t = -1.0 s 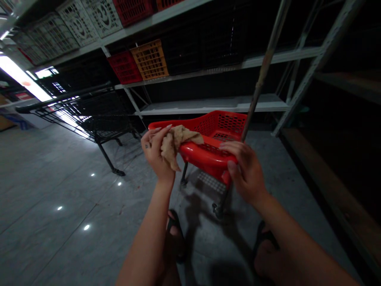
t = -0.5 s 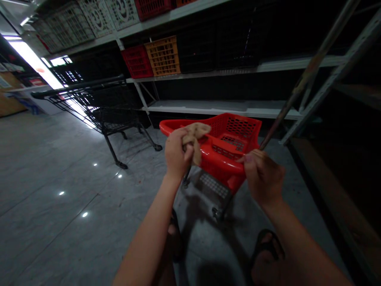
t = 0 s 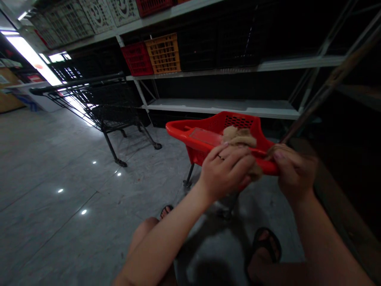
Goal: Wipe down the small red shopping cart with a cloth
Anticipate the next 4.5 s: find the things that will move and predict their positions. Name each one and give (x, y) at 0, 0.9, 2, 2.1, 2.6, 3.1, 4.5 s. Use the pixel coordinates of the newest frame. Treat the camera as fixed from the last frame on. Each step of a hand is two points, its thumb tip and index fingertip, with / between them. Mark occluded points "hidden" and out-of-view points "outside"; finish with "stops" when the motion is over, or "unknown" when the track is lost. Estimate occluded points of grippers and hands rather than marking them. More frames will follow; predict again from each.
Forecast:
small red shopping cart: (220, 143) (241, 148) (240, 140) (230, 140) (221, 147) (211, 143) (202, 147)
beige cloth: (241, 143) (207, 143) (218, 155) (230, 161) (195, 142) (226, 147) (210, 161)
left hand: (246, 169)/(249, 156) (197, 141)/(204, 135) (209, 147)/(218, 151) (224, 153)/(235, 154) (194, 145)/(199, 137) (224, 162)/(229, 148) (210, 166)/(206, 151)
right hand: (273, 152)/(267, 166) (266, 142)/(257, 139) (233, 158)/(228, 157) (245, 154)/(242, 159) (276, 145)/(264, 154) (274, 142)/(260, 151) (242, 149)/(251, 157)

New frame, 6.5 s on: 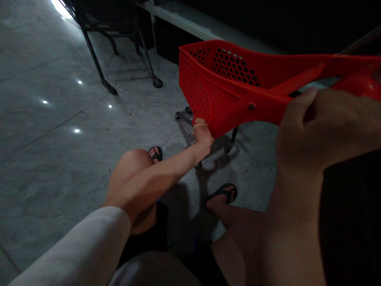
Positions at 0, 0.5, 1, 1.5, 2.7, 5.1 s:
small red shopping cart: (238, 87) (242, 89) (243, 84) (252, 85) (268, 118) (274, 113)
beige cloth: (201, 125) (205, 128) (205, 126) (261, 102) (194, 107) (216, 118)
left hand: (208, 125)/(209, 123) (213, 134)/(210, 126) (221, 132)/(222, 124) (247, 110)/(257, 87) (196, 97)/(205, 92) (233, 139)/(229, 118)
right hand: (306, 95)/(297, 110) (304, 97)/(294, 113) (298, 96)/(285, 113) (332, 120)/(321, 142) (317, 125)/(301, 137) (309, 126)/(300, 137)

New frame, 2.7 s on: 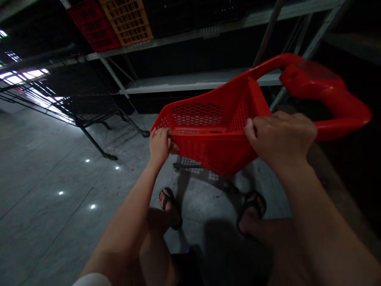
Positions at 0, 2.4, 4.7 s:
small red shopping cart: (220, 131) (221, 127) (210, 125)
beige cloth: (171, 145) (193, 144) (176, 142)
left hand: (169, 138)/(174, 131) (215, 154)/(202, 139) (186, 142)/(183, 135)
right hand: (250, 123)/(251, 133) (244, 127)/(248, 134) (239, 125)/(244, 131)

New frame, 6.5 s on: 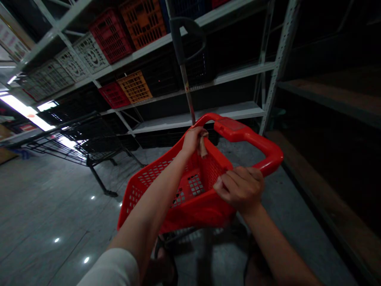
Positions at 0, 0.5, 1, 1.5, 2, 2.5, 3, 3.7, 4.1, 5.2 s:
small red shopping cart: (188, 183) (186, 179) (187, 179) (187, 180) (189, 183) (197, 173) (197, 168) (200, 164) (197, 164) (189, 169)
beige cloth: (203, 145) (213, 176) (153, 209) (180, 217) (174, 221) (168, 224) (167, 229) (171, 229) (177, 228) hidden
left hand: (201, 135)/(207, 132) (204, 184)/(218, 178) (148, 212)/(157, 211) (173, 225)/(181, 222) (179, 263)/(186, 245) (162, 233)/(168, 229) (151, 230)/(156, 229) (159, 225)/(157, 229) (214, 267)/(208, 254) (153, 209)/(156, 209)
right hand: (222, 175)/(225, 184) (229, 169)/(229, 171) (232, 157)/(232, 161) (192, 196)/(198, 198) (205, 187)/(210, 188) (207, 178)/(215, 174) (208, 176)/(215, 173) (209, 177)/(216, 176) (209, 177)/(215, 178) (204, 182)/(209, 181)

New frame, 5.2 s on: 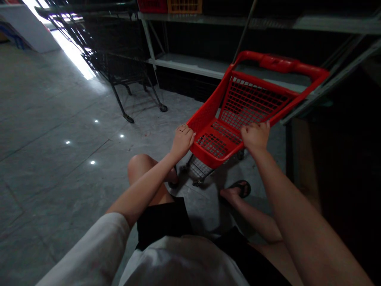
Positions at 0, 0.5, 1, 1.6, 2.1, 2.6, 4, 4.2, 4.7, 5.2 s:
small red shopping cart: (238, 113) (234, 117) (231, 111) (229, 111) (226, 109) (223, 111) (233, 117) (234, 116) (241, 115) (246, 114)
beige cloth: hidden hidden hidden (207, 123) (243, 155) (207, 126) (205, 115) (217, 126) (213, 116) (232, 112)
left hand: (193, 133)/(192, 136) (201, 141)/(199, 143) (237, 154)/(231, 152) (209, 113)/(205, 116) (251, 158)/(246, 150) (207, 122)/(205, 121) (203, 113)/(200, 110) (218, 128)/(215, 121) (213, 117)/(212, 110) (234, 112)/(224, 113)
right hand: (244, 128)/(244, 131) (214, 154)/(213, 156) (241, 144)/(240, 152) (239, 141)/(237, 150) (248, 137)/(243, 142) (242, 134)/(239, 140) (246, 129)/(246, 140) (244, 128)/(243, 138) (250, 125)/(248, 133) (249, 121)/(246, 129)

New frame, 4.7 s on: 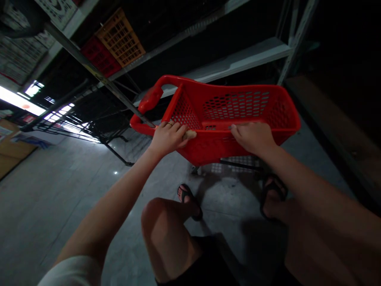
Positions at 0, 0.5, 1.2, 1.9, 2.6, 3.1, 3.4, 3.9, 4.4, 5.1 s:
small red shopping cart: (217, 121) (221, 118) (219, 115) (215, 118) (214, 115) (212, 111) (217, 112) (220, 116) (218, 117) (215, 119)
beige cloth: (189, 137) (207, 122) (232, 112) (253, 115) (257, 106) (210, 123) (209, 128) (223, 130) (247, 111) (279, 108)
left hand: (189, 139)/(185, 131) (208, 122)/(200, 126) (222, 93)/(229, 96) (193, 127)/(180, 126) (207, 116)/(194, 121) (205, 115)/(192, 122) (207, 117)/(192, 125) (205, 118)/(192, 127) (203, 118)/(191, 128) (197, 122)/(187, 132)
right hand: (232, 127)/(237, 134) (228, 123)/(233, 131) (228, 120)/(232, 104) (239, 125)/(249, 115) (256, 114)/(260, 109) (200, 142)/(194, 136) (203, 146)/(196, 143) (231, 131)/(228, 125) (236, 120)/(242, 113) (281, 112)/(290, 103)

